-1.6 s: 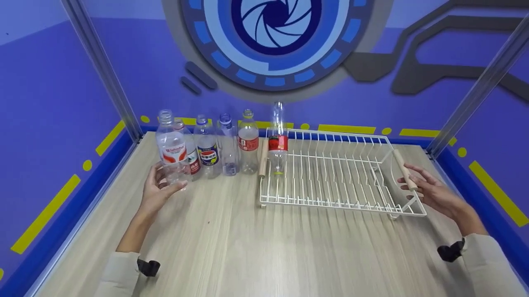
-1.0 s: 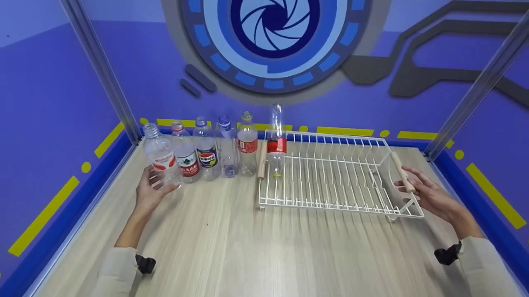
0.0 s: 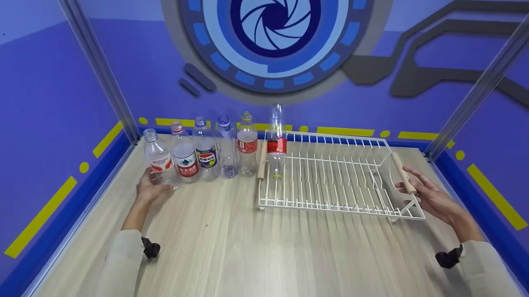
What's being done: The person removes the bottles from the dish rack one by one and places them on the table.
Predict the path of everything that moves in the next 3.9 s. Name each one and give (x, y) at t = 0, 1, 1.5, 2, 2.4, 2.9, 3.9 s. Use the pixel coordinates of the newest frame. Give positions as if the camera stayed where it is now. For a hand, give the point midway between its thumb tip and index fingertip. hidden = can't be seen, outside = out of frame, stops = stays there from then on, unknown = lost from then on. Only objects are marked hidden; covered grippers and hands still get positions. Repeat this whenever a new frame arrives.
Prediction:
left hand: (168, 180) (165, 183) (181, 191) (222, 190) (249, 182) (264, 183) (266, 183)

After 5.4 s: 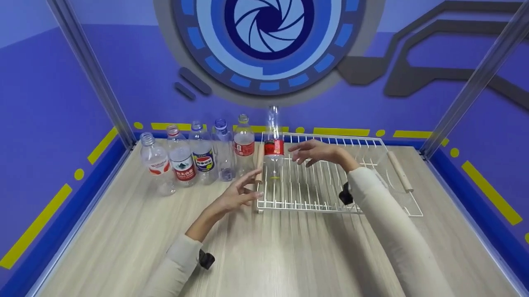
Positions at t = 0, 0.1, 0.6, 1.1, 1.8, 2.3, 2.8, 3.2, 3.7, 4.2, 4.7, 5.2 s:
clear bottle with red and black label and yellow neck ring: (274, 144) (274, 144) (274, 144) (274, 144) (277, 143) (294, 143) (312, 145) (315, 159) (313, 159) (306, 169) (296, 179) (291, 190)
left hand: (265, 185) (264, 185) (264, 184) (264, 184) (265, 184) (265, 185) (265, 185) (264, 184) (265, 184) (262, 185) (260, 185) (266, 196)
right hand: (296, 156) (292, 156) (282, 157) (278, 159) (293, 152) (314, 148) (333, 152) (342, 154) (341, 156) (336, 166) (326, 177) (323, 188)

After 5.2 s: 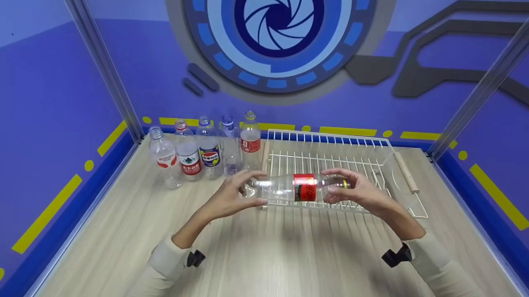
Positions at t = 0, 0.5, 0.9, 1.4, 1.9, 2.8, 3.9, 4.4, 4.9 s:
clear bottle with red and black label and yellow neck ring: (296, 187) (292, 191) (294, 193) (280, 188) (269, 178) (255, 168) (223, 158) (195, 160) (163, 163)
left hand: (270, 192) (268, 196) (269, 199) (259, 194) (247, 191) (241, 187) (226, 182) (206, 180) (174, 179)
right hand: (327, 186) (324, 190) (326, 192) (349, 180) (383, 169) (407, 171) stops

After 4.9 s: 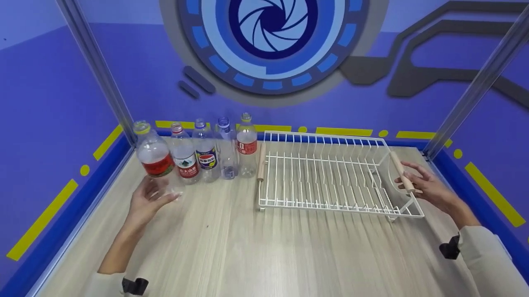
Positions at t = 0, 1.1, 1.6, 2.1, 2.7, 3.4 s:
clear bottle with red and black label and yellow neck ring: (160, 167) (132, 174) (134, 171) (136, 169) stops
left hand: (171, 183) (144, 191) (147, 189) (149, 188) (153, 187) (140, 194)

